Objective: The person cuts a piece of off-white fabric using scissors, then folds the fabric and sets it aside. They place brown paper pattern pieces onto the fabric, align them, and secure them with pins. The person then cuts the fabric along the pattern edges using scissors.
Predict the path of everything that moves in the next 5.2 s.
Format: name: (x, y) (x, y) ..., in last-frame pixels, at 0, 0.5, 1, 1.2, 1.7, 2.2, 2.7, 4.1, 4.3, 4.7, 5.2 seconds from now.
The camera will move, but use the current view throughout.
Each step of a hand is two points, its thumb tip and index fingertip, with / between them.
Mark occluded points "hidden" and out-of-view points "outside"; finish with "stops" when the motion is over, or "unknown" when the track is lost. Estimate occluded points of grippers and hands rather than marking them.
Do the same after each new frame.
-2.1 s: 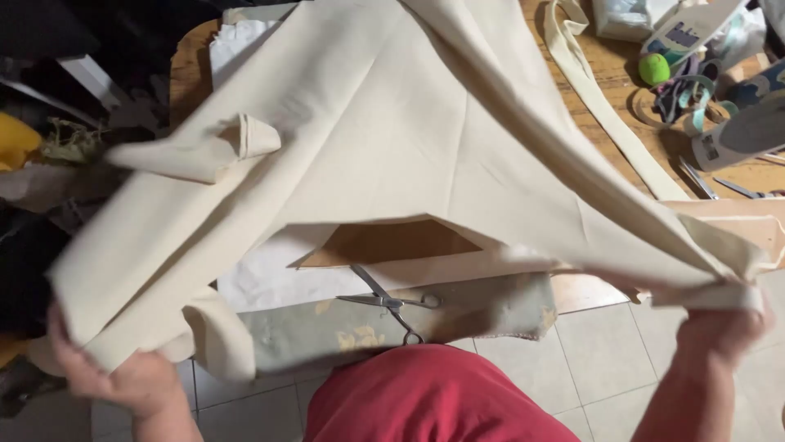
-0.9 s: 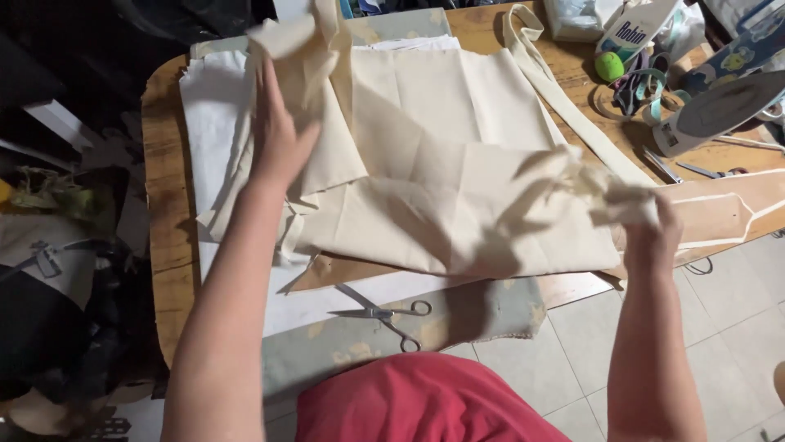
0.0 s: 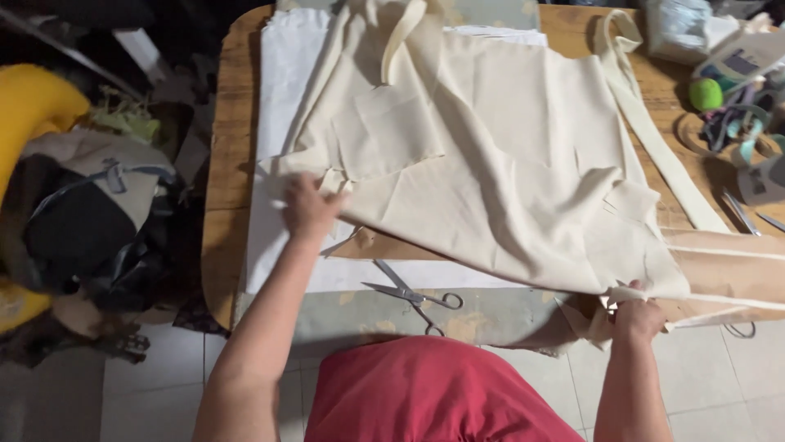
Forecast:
large off-white fabric: (472, 153) (475, 160) (472, 160) (470, 152) (467, 148) (463, 151) (461, 150) (459, 150) stops
silver scissors: (415, 296) (415, 296) (415, 296) (415, 296) (415, 296) (423, 310) (472, 329) (359, 217) (357, 216) (351, 211) (347, 208)
left hand: (342, 193)/(317, 184) (331, 220)/(333, 217) (346, 202)/(348, 202) (352, 182)/(372, 213) (371, 213)/(374, 224) (387, 184)/(368, 208) (377, 208)/(380, 199) (330, 229)/(319, 194) (330, 231)/(331, 213) (334, 223)/(330, 234) (340, 223)/(330, 235)
right hand: (645, 286)/(631, 299) (463, 248)/(467, 238) (456, 210)/(457, 184) (376, 218)/(371, 183) (406, 295)/(397, 266) (425, 348)/(438, 313) (448, 369)/(447, 333) (339, 234)/(360, 243) (342, 233)/(359, 240) (342, 235)/(361, 236) (334, 233)/(350, 234)

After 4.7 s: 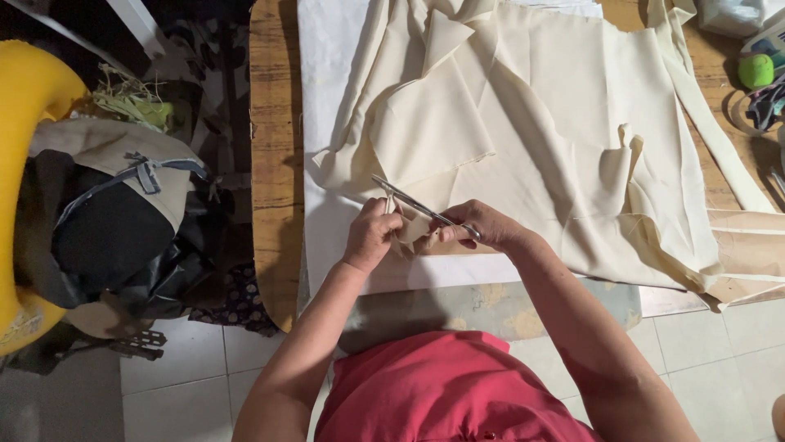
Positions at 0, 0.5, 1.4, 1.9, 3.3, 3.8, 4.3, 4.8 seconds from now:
large off-white fabric: (521, 138) (524, 135) (533, 130) (540, 149) (495, 146) (470, 122) (425, 122) (429, 110)
off-white fabric scraps: (402, 227) (410, 236) (359, 228) (384, 229) (363, 217) (330, 274) (307, 289) (326, 285)
silver scissors: (424, 210) (416, 206) (493, 287) (514, 295) stops
left hand: (398, 220)/(395, 233) (414, 224)/(406, 238) (370, 197)/(362, 199) (385, 194)/(375, 201) (377, 187)/(369, 191) (325, 242)/(322, 245) (305, 256)/(304, 260) (318, 254)/(322, 260)
right hand: (433, 241)/(445, 239) (418, 238)/(427, 235) (533, 317)/(530, 287) (611, 290)/(617, 286) (647, 233)/(649, 247) (711, 138)/(732, 143) (494, 161)/(502, 144) (571, 86)/(573, 93)

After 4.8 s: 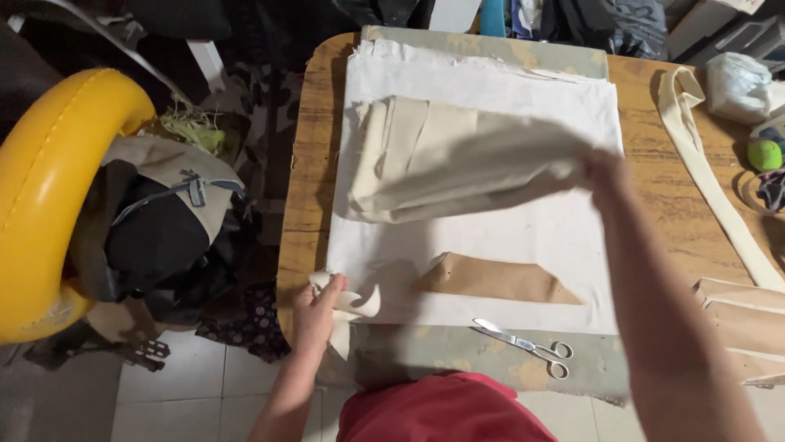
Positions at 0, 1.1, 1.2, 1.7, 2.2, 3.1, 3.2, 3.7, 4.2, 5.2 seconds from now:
large off-white fabric: (454, 160) (467, 147) (466, 145) (494, 107) (559, 113) stops
off-white fabric scraps: (345, 307) (388, 248) (400, 210) (406, 152) (410, 157) (394, 168) stops
short brown pattern piece: (497, 280) (497, 280) (497, 280) (497, 280) (497, 280) (498, 279) (498, 279) (474, 190) (506, 194) (506, 194)
medium brown pattern strip on fabric: (746, 329) (746, 329) (746, 329) (746, 329) (746, 329) (746, 329) (746, 329) (746, 329) (746, 329) (771, 328)
long tapered brown pattern piece on fabric: (742, 296) (742, 296) (742, 296) (742, 296) (742, 296) (742, 296) (742, 296) (742, 296) (742, 296) outside
left hand: (343, 275)/(345, 282) (412, 216)/(399, 229) (424, 173)/(406, 188) (407, 156)/(406, 134) (414, 159)/(406, 136) (447, 277)/(434, 262) (449, 275)/(438, 262) (442, 197)/(434, 175) (688, 300)/(665, 269) (764, 319)/(744, 300)
right hand: (586, 151)/(588, 157) (499, 186)/(531, 191) (494, 176)/(524, 184) (546, 115)/(558, 109) (557, 221)/(563, 206) (546, 347)/(553, 337) (559, 353)/(564, 343) (711, 383)/(716, 374) outside outside

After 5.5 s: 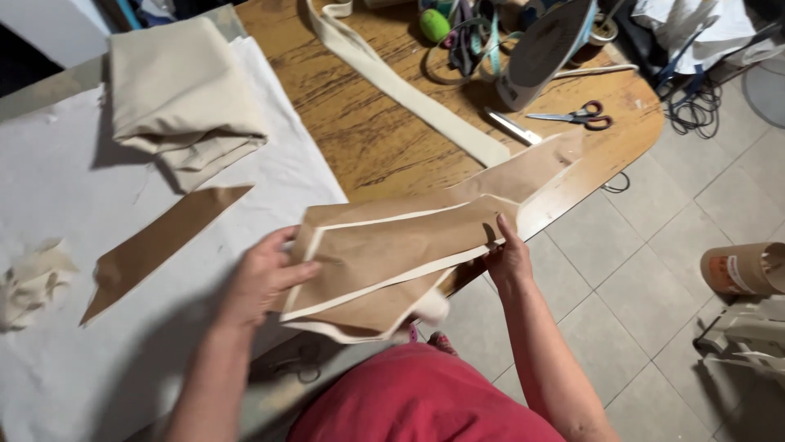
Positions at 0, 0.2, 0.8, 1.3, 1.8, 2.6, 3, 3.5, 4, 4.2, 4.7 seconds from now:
medium brown pattern strip on fabric: (399, 252) (324, 278) (210, 295) (219, 296) (214, 297) (259, 229) (306, 248) (314, 238) (319, 243) (320, 249) (247, 325)
long tapered brown pattern piece on fabric: (454, 196) (384, 212) (258, 239) (249, 243) (216, 276) (179, 358) (288, 296) (240, 346) stops
left hand: (319, 268)/(307, 232) (215, 310)/(210, 272) (52, 354)/(51, 348) (134, 415)/(137, 409) (146, 376)/(167, 372) (134, 344)/(110, 323) (216, 340)/(185, 327) (223, 343)/(197, 330) (283, 346)/(283, 336) (311, 345)/(313, 335) (172, 347)/(212, 310)
right hand: (497, 209)/(491, 220) (462, 229)/(464, 232) (358, 256)/(369, 252) (368, 229)/(376, 234) (346, 230)/(366, 236) (456, 163)/(466, 170) (457, 212)/(464, 206) (405, 233)/(434, 204) (419, 218)/(434, 203) (416, 209)/(424, 200) (365, 264)/(377, 279)

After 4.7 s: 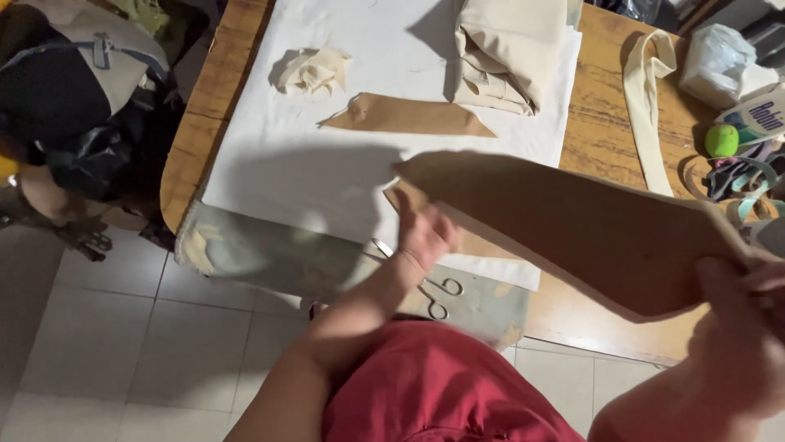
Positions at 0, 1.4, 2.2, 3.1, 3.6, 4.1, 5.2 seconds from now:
silver scissors: (420, 282) (421, 286) (438, 281) stops
medium brown pattern strip on fabric: (577, 227) (243, 121) (264, 110) (272, 141) stops
long tapered brown pattern piece on fabric: (478, 243) (478, 243) (478, 243) (739, 193) (628, 238) (413, 167) (392, 183)
left hand: (403, 191)/(445, 192) (306, 160)/(323, 154) (341, 194)/(344, 152) (532, 157)/(575, 151) (459, 192)/(451, 168) outside (251, 59)/(246, 12)
right hand: (701, 263)/(733, 282) (430, 304)/(436, 287) (569, 272)/(570, 284) outside (683, 213)/(662, 205) (613, 188)/(623, 163) (597, 241)/(601, 222)

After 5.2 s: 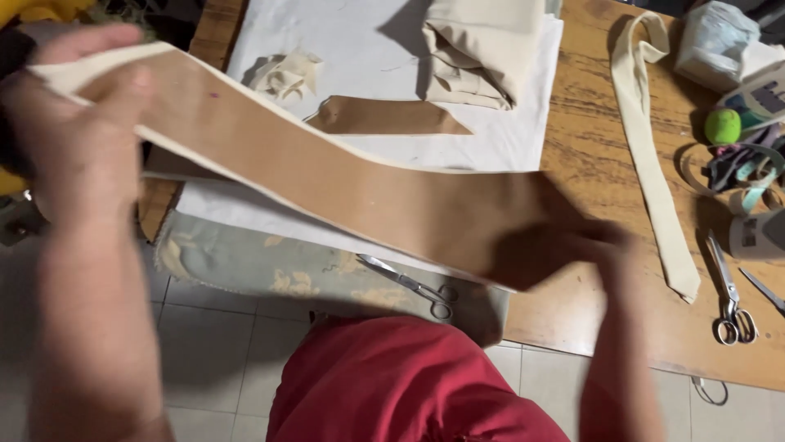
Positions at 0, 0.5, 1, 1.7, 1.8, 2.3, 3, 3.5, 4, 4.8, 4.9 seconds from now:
medium brown pattern strip on fabric: (178, 166) (178, 166) (178, 166) (178, 166) (178, 166) (174, 131) (182, 133) (166, 135) (160, 133) (138, 126) (144, 128)
long tapered brown pattern piece on fabric: (343, 190) (592, 232) (580, 252) stops
left hand: (141, 78)/(129, 33) (386, 187)/(380, 176) (364, 205)/(357, 185) (296, 194)/(277, 180) (266, 179)/(250, 179) (267, 205)/(268, 181) (287, 183)/(292, 155) (259, 178)/(261, 160) (262, 180)/(264, 161) (266, 192)/(251, 168) (270, 191)/(256, 171)

